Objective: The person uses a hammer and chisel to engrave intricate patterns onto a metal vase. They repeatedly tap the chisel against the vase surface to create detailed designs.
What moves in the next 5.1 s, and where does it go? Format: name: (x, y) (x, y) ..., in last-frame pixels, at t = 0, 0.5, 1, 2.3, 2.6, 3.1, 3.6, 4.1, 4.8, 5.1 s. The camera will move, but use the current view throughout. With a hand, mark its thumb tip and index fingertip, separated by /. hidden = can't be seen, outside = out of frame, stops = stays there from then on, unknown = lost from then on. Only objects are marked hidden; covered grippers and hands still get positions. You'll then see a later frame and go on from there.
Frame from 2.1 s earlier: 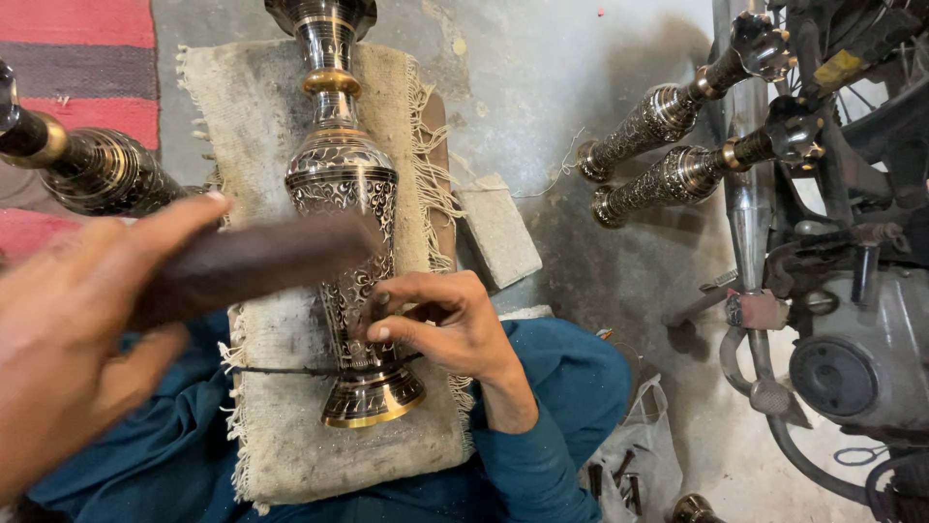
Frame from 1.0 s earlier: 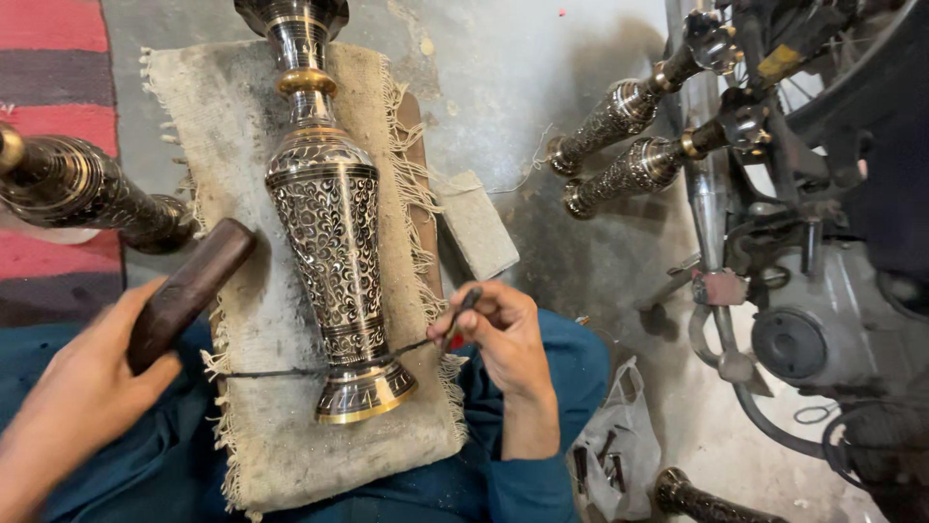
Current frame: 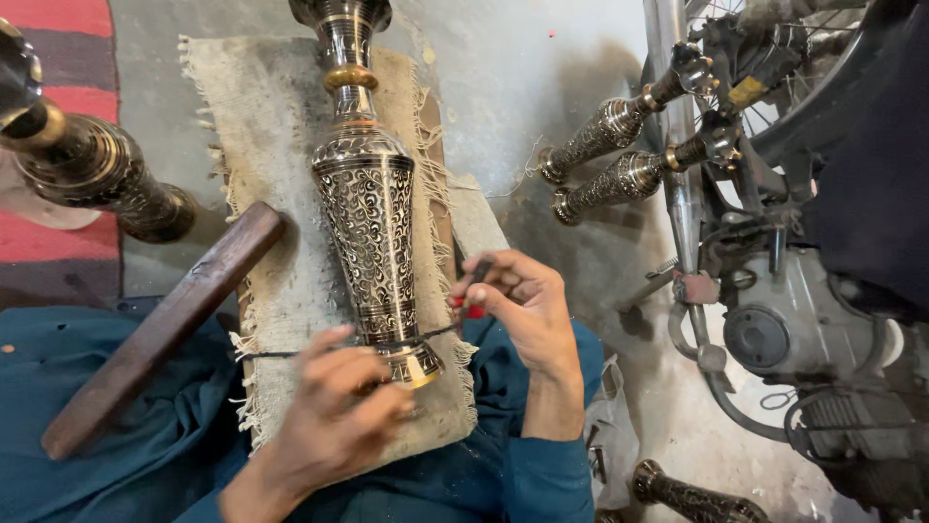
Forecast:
dark wooden mallet stick: (164, 331) (186, 341) (219, 368) (195, 339) (197, 335) (203, 320) (210, 319) (208, 323) (209, 319) (179, 307)
small metal chisel: (473, 285) (340, 290) (343, 291) (350, 292) (349, 287) (350, 288) (350, 291) (353, 293) stops
left hand: (396, 404)/(395, 394) (207, 386)/(171, 336) (242, 412)/(207, 354) (224, 372)/(213, 265) (221, 368)/(199, 260) (223, 371)/(200, 266) (220, 367)/(215, 263) (212, 365)/(205, 258) (205, 368)/(204, 264) (209, 358)/(197, 252)
right hand: (471, 291)/(467, 265) (346, 313)/(344, 280) (342, 311)/(343, 272) (350, 309)/(349, 275) (353, 308)/(353, 273) (351, 308)/(349, 275) (353, 313)/(356, 287) (356, 313)/(355, 289) (360, 314)/(360, 290) (363, 319)/(360, 289)

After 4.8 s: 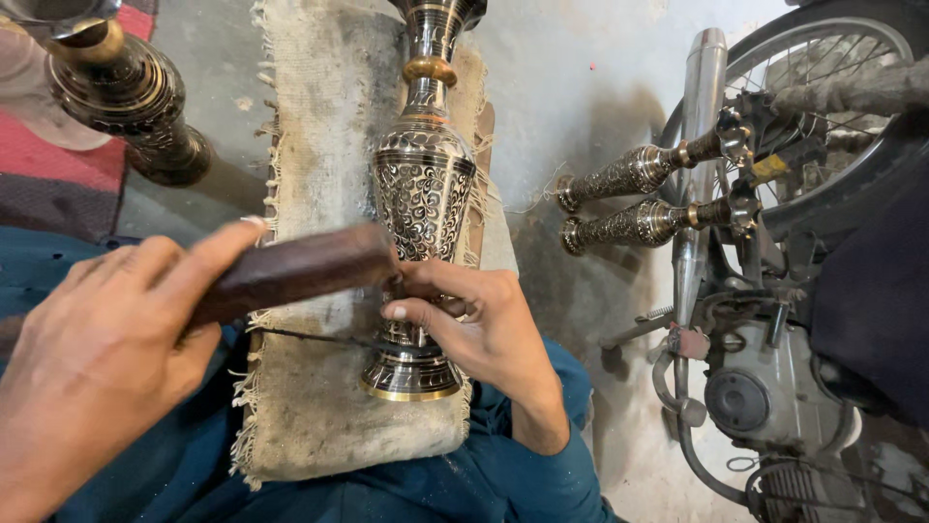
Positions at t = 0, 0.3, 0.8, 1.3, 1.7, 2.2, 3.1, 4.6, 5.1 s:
dark wooden mallet stick: (239, 285) (215, 268) (239, 288) (244, 277) (244, 272) (247, 273) (258, 272) (280, 248) (213, 217)
small metal chisel: (392, 288) (395, 290) (397, 295) (399, 293) (400, 291) (398, 297) (399, 306) (408, 300) (472, 279)
left hand: (214, 333)/(240, 223) (225, 325)/(240, 211) (206, 327)/(246, 211) (212, 321)/(259, 208) (205, 317)/(255, 210) (205, 309)/(252, 205) (202, 310)/(274, 207) (202, 272)/(300, 187) (170, 277)/(221, 175)
right hand: (394, 310)/(398, 285) (395, 316)/(398, 284) (398, 315)/(398, 277) (398, 315)/(400, 287) (399, 315)/(406, 282) (403, 315)/(404, 284) (406, 320)/(406, 291) (409, 325)/(406, 298) (471, 288)/(465, 272)

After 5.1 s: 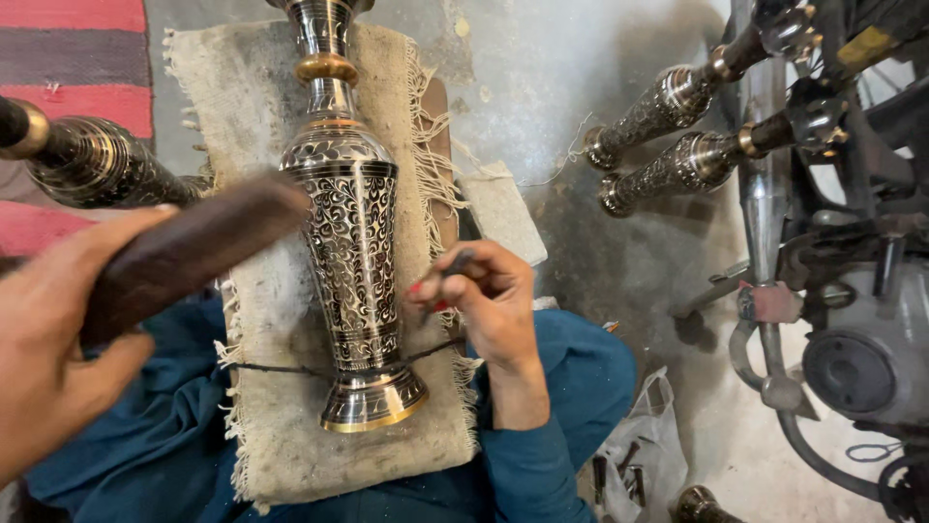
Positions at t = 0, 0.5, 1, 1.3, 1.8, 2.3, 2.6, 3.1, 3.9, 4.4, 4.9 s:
dark wooden mallet stick: (157, 269) (166, 336) (166, 336) (166, 336) (220, 346) (230, 361) (219, 351) (191, 341) (196, 337) (191, 342) (194, 335)
small metal chisel: (446, 276) (461, 329) (472, 339) (483, 294) (337, 294) (331, 296) (335, 296) (330, 300) (328, 303) (335, 306) (340, 306)
left hand: (142, 329)/(157, 227) (384, 410)/(394, 371) (419, 418)/(423, 413) (364, 409)/(334, 403) (242, 383)/(212, 333) (249, 402)/(223, 334) (238, 401)/(216, 305) (211, 377)/(186, 277) (216, 378)/(194, 275) (215, 375)/(188, 267) (208, 374)/(189, 268)
right hand: (444, 286)/(438, 269) (467, 342)/(462, 324) (472, 344)/(465, 328) (475, 302)/(476, 271) (334, 318)/(332, 285) (330, 319)/(333, 276) (335, 320)/(338, 277) (332, 325)/(337, 286) (326, 328)/(334, 296) (333, 329)/(336, 298) (338, 329)/(344, 300)

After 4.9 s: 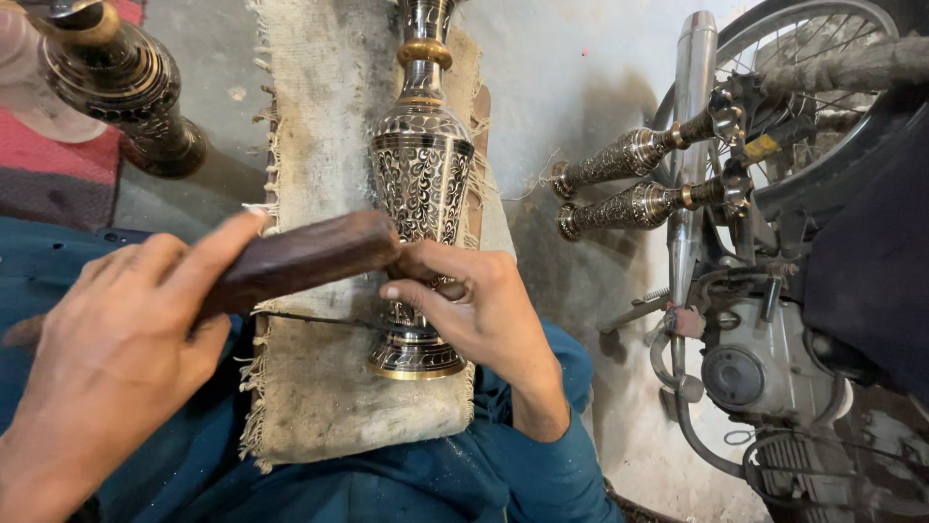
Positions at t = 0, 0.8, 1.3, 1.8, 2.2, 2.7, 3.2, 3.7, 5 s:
dark wooden mallet stick: (239, 276) (237, 267) (243, 272) (246, 265) (251, 271) (242, 262) (237, 248) (231, 248) (258, 229)
small metal chisel: (393, 270) (396, 267) (399, 277) (400, 276) (400, 282) stops
left hand: (225, 322)/(240, 208) (225, 325)/(251, 207) (211, 318)/(241, 204) (214, 311)/(253, 197) (213, 313)/(258, 199) (199, 307)/(251, 193) (224, 304)/(264, 187) (197, 305)/(263, 197) (237, 293)/(295, 186)
right hand: (390, 291)/(397, 265) (397, 292)/(399, 271) (400, 295)/(401, 270) (402, 296)/(403, 262) (403, 297)/(403, 268) (403, 302)/(404, 271) (402, 307)/(406, 276) (405, 309)/(405, 278) (411, 306)/(410, 270)

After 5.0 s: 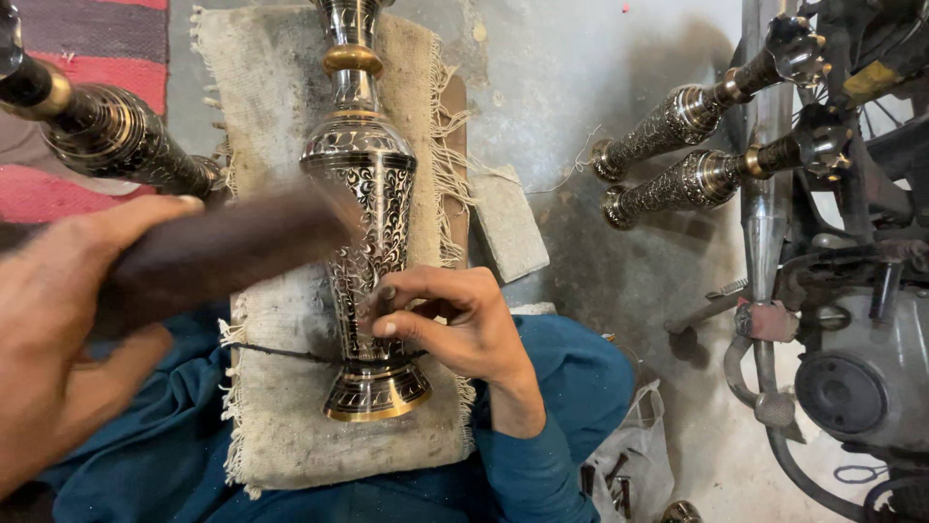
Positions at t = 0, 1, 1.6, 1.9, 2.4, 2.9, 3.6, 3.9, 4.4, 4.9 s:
dark wooden mallet stick: (181, 266) (215, 285) (217, 257) (230, 261) (99, 289) (161, 361) (241, 338) (251, 327) (245, 299) (238, 292)
small metal chisel: (379, 304) (383, 311) (387, 308) (385, 310) (472, 271) (387, 287) (352, 271) stops
left hand: (176, 329)/(200, 220) (141, 317)/(224, 218) (156, 312)/(225, 203) (170, 296)/(254, 208) (160, 351)/(123, 302) (216, 381)/(165, 357) (258, 382)/(220, 313) (244, 384)/(225, 289) (235, 359)/(231, 247) (229, 347)/(224, 240)
right hand: (389, 324)/(387, 285) (381, 330)/(389, 301) (390, 327)/(386, 304) (385, 332)/(393, 309) (478, 271)/(476, 242) (388, 314)/(375, 276) (349, 295)/(354, 257) (352, 293)/(358, 253) (354, 290)/(360, 249) (355, 296)/(357, 257)

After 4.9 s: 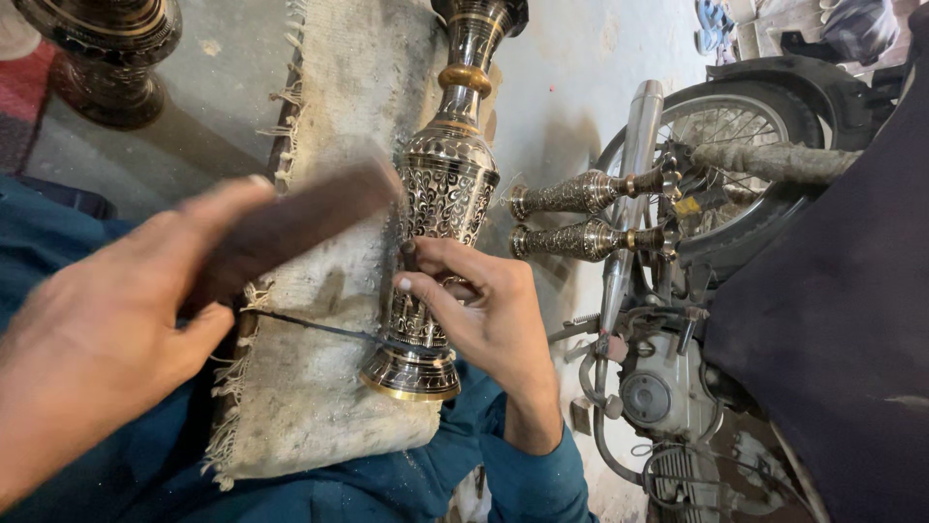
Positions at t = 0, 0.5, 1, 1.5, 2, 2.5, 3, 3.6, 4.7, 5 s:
dark wooden mallet stick: (250, 250) (248, 258) (250, 251) (245, 243) (253, 258) (248, 251) (246, 234) (251, 242) (288, 244) (283, 238)
small metal chisel: (408, 259) (410, 264) (410, 260) (412, 265) (410, 274) (412, 266) (415, 271) (413, 267) (422, 276) (421, 274)
left hand: (214, 310)/(255, 190) (217, 304)/(251, 184) (221, 297)/(249, 177) (211, 315)/(247, 192) (206, 299)/(254, 181) (213, 294)/(247, 172) (213, 304)/(266, 186) (198, 297)/(261, 170) (230, 293)/(309, 168) (207, 283)/(308, 182)
right hand: (405, 284)/(410, 247) (407, 283)/(414, 248) (410, 282)/(413, 251) (410, 286)/(409, 258) (414, 287)/(410, 256) (413, 288)/(411, 253) (414, 294)/(417, 260) (413, 290)/(413, 260) (421, 295)/(419, 269) (420, 296)/(419, 278)

